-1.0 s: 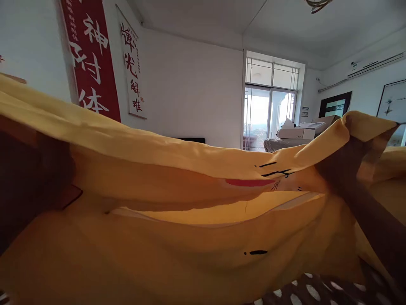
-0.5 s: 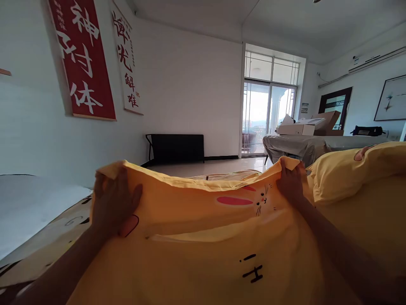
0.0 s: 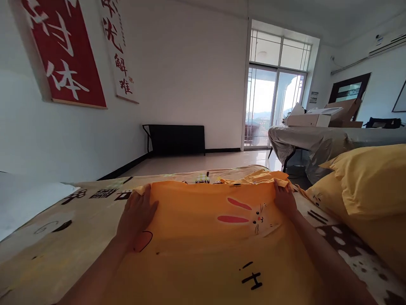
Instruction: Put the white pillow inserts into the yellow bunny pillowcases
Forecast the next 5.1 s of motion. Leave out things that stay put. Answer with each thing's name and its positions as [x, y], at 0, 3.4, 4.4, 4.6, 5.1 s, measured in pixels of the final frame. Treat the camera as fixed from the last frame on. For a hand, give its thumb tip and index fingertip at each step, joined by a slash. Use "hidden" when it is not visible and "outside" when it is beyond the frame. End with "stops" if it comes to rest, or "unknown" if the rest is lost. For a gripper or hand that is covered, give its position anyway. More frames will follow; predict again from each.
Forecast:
yellow bunny pillowcase: [206, 241] [212, 279] [212, 263] stops
right hand: [279, 195]/[275, 179] [305, 266]/[302, 246] [299, 262]/[295, 245] outside/[244, 273] [333, 303]/[325, 273]

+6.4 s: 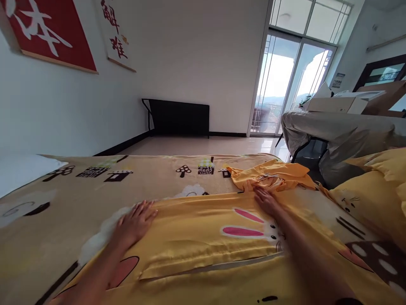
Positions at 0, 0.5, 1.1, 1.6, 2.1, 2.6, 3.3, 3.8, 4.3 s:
left hand: [155, 214]/[154, 203] [153, 214]/[151, 204] [176, 222]/[182, 208] unknown
right hand: [254, 197]/[252, 189] [244, 178]/[251, 172] [186, 230]/[188, 212] [268, 208]/[266, 198] [266, 205]/[264, 193] [164, 226]/[166, 211] [241, 208]/[239, 196] [288, 203]/[289, 193] [255, 223]/[253, 211]

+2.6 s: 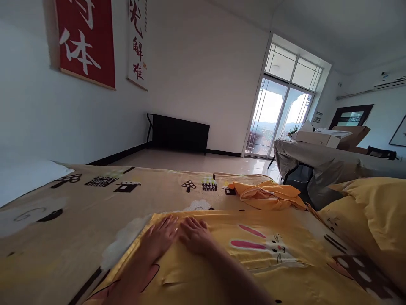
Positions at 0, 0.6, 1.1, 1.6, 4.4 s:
left hand: [175, 230]/[177, 219] [175, 229]/[174, 217] [175, 222]/[175, 213] [212, 239]/[210, 228] outside/[178, 296]
right hand: [181, 235]/[181, 222] [246, 223]/[243, 212] [285, 220]/[286, 211] [259, 236]/[256, 225] outside/[319, 297]

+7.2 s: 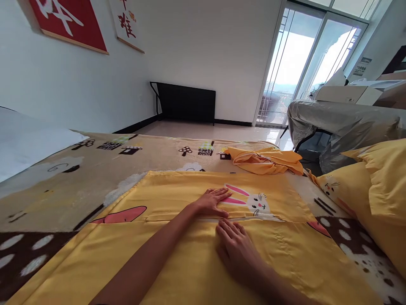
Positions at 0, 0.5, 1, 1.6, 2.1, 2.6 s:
yellow bunny pillowcase: [203, 236] [203, 235] [208, 234] [210, 234] stops
left hand: [228, 214]/[232, 194] [228, 211]/[232, 191] [227, 199]/[223, 180] [228, 184]/[221, 177] [226, 180]/[219, 177] [225, 179]/[219, 177]
right hand: [221, 246]/[214, 229] [221, 247]/[213, 232] [219, 256]/[219, 260] [205, 275]/[213, 284] [199, 278]/[213, 286] [193, 293]/[206, 285]

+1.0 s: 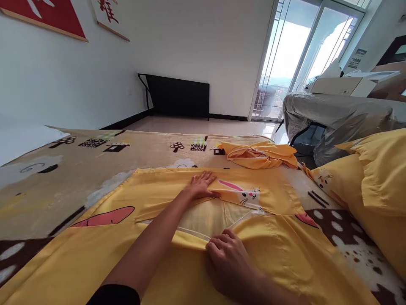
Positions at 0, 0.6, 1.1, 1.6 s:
left hand: [220, 196]/[216, 176] [221, 180]/[214, 173] [219, 176]/[212, 173] [218, 176]/[212, 173]
right hand: [210, 256]/[209, 261] [195, 277]/[203, 286] [188, 281]/[203, 287] [183, 296]/[196, 287]

